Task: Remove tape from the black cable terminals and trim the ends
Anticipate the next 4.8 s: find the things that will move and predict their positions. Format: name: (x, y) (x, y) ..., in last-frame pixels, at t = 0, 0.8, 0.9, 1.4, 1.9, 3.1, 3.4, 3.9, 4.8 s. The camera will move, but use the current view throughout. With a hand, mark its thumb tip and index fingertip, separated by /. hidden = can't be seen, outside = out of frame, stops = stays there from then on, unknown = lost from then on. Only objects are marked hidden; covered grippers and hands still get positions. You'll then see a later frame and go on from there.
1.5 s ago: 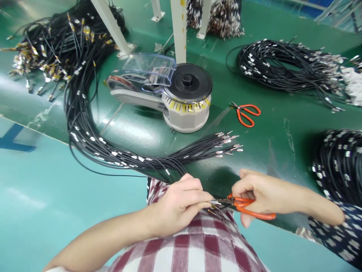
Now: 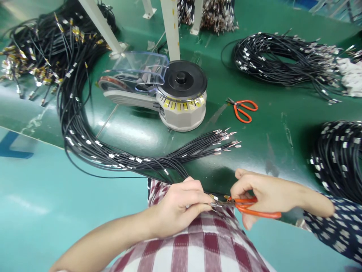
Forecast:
large orange-handled scissors: (242, 205) (241, 205) (241, 205) (241, 206) (241, 206) (233, 161) (231, 161) (239, 189) (238, 196)
black cable with metal terminal: (212, 204) (211, 203) (210, 203) (211, 204) (211, 203) (208, 177) (211, 176) (208, 182) (205, 187)
left hand: (210, 206)/(217, 207) (210, 203)/(217, 205) (210, 204)/(217, 205) (211, 205)/(216, 206) (210, 204)/(218, 204) (208, 180)/(215, 174) (207, 177)/(214, 174) (209, 184)/(213, 188) (208, 188)/(212, 193)
right hand: (236, 218)/(256, 212) (242, 208)/(262, 207) (243, 205)/(261, 206) (239, 207)/(259, 207) (243, 202)/(262, 209) (215, 179)/(226, 174) (217, 173)/(229, 174) (239, 187)/(251, 192) (237, 198)/(256, 205)

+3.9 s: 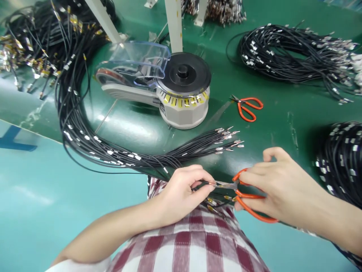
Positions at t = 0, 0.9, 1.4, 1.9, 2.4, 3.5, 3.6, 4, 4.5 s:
large orange-handled scissors: (242, 191) (240, 198) (239, 198) (254, 170) (271, 127) stops
black cable with metal terminal: (208, 183) (206, 188) (205, 187) (205, 184) (189, 164) (195, 159) (197, 161) (199, 163) (199, 164)
small yellow tape piece: hidden hidden hidden hidden hidden (207, 156) (205, 161) (200, 163) (199, 164)
left hand: (210, 184)/(214, 189) (209, 189)/(212, 194) (209, 187)/(212, 193) (208, 184)/(211, 187) (194, 166)/(191, 171) (202, 166)/(195, 160) (204, 167)/(197, 158) stops
right hand: (241, 189)/(254, 195) (239, 200)/(259, 208) (238, 190)/(256, 201) (236, 172)/(254, 176) (274, 124)/(272, 130) (207, 158)/(210, 164) (206, 161)/(209, 168) (203, 162)/(207, 170) (203, 162)/(207, 170)

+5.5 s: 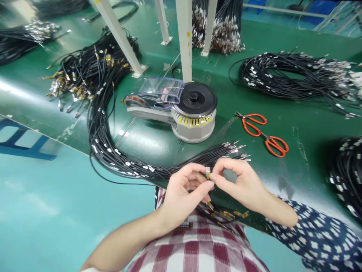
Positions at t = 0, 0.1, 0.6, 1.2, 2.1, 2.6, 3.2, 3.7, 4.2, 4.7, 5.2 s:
large orange-handled scissors: (273, 144) (273, 144) (273, 144) (273, 144) (273, 144) (273, 144) (273, 144) (273, 144) (275, 144) (260, 172) (249, 207)
black cable with metal terminal: (208, 176) (208, 175) (207, 175) (206, 174) (209, 179) (236, 222) hidden hidden hidden hidden hidden
black cable with metal terminal: hidden hidden hidden hidden hidden (232, 162) (223, 176) (220, 182) (218, 187) (212, 192) (212, 201)
small yellow tape piece: (208, 176) (208, 176) (210, 175) (206, 174) (209, 180) (245, 220) hidden hidden hidden hidden hidden
left hand: (216, 181)/(208, 174) (213, 176)/(207, 174) (215, 183)/(205, 175) (210, 177)/(204, 182) (213, 184)/(208, 188) (234, 223)/(228, 229) (226, 184)/(223, 186) (222, 186)/(217, 192) (226, 189)/(226, 188) (220, 195)/(221, 196) (218, 203)/(220, 204)
right hand: (211, 174)/(217, 184) (211, 174)/(216, 186) (214, 174)/(216, 182) (208, 173)/(211, 180) (212, 172)/(211, 176) (241, 161)/(237, 160) (241, 166)/(236, 160) (226, 172)/(225, 177) (268, 146)/(265, 143) (260, 175)/(254, 175) (244, 205)/(261, 210)

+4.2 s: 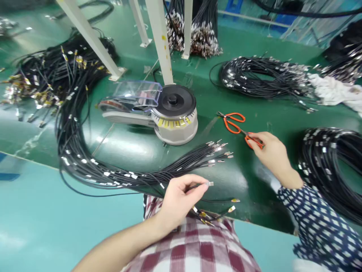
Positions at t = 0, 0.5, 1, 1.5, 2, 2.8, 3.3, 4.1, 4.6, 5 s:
large orange-handled scissors: (252, 139) (240, 167) (231, 200) (227, 202) (227, 203) (224, 210) (227, 212) (230, 217) stops
black cable with metal terminal: (201, 185) (196, 192) (196, 200) (192, 203) (193, 204) (193, 212) (194, 212) (196, 213) stops
left hand: (209, 186)/(209, 186) (204, 193)/(205, 193) (202, 201)/(204, 202) (202, 204)/(201, 204) (202, 207)/(201, 206) (202, 214)/(202, 214) (203, 214)/(203, 215) (204, 216)/(204, 216) stops
right hand: (247, 142)/(245, 139) (239, 169)/(235, 170) (227, 200)/(242, 202) (225, 202)/(240, 208) (223, 203)/(243, 206) (226, 211)/(245, 210) (227, 210)/(247, 211) (232, 217)/(250, 219) (229, 220)/(253, 224) (226, 226)/(249, 237)

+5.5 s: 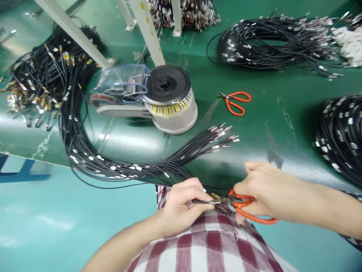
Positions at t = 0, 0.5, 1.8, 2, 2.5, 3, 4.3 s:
large orange-handled scissors: (239, 204) (240, 205) (225, 159) (229, 166) (233, 174) (234, 178) (230, 163)
black cable with metal terminal: (204, 202) (205, 204) (204, 178) (203, 173) (198, 174) (200, 177) (208, 183)
left hand: (213, 205)/(213, 205) (214, 204)/(214, 205) (203, 179)/(209, 177) (201, 173)/(207, 174) (202, 174)/(206, 177) (203, 179)/(208, 182) (204, 184)/(213, 181)
right hand: (241, 203)/(262, 209) (240, 205)/(266, 212) (206, 177)/(214, 170) (209, 173)/(221, 168) (222, 181)/(245, 175) (228, 184)/(244, 178) (215, 186)/(224, 177)

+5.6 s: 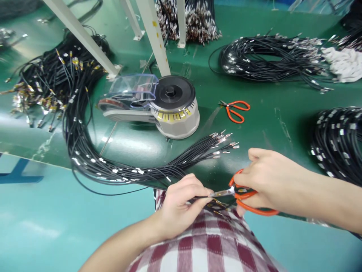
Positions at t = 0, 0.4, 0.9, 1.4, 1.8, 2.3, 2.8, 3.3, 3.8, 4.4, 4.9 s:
large orange-handled scissors: (240, 193) (240, 194) (239, 195) (241, 200) (242, 199) (263, 138) (267, 136) stops
black cable with metal terminal: (203, 197) (204, 201) (204, 200) (206, 201) (207, 202) (203, 186) (186, 188) (189, 171) (193, 171) (200, 172) (200, 170)
small yellow tape piece: hidden hidden hidden hidden hidden hidden hidden (186, 112) (199, 160) (200, 171) (201, 169)
left hand: (210, 197)/(216, 197) (211, 202)/(216, 201) (210, 201)/(216, 200) (211, 202)/(218, 201) (212, 203)/(218, 201) (205, 188)/(216, 188) (194, 194)/(193, 196) (197, 172)/(192, 177) (202, 174)/(196, 164) (206, 179)/(202, 166) (206, 178)/(203, 166)
right hand: (237, 191)/(265, 200) (237, 193)/(265, 203) (238, 191)/(266, 204) (244, 195)/(263, 209) (238, 196)/(267, 205) (255, 140)/(261, 142) (253, 127)/(252, 128) (185, 107)/(189, 116) (197, 162)/(205, 165) (204, 171)/(208, 176) (202, 170)/(207, 175)

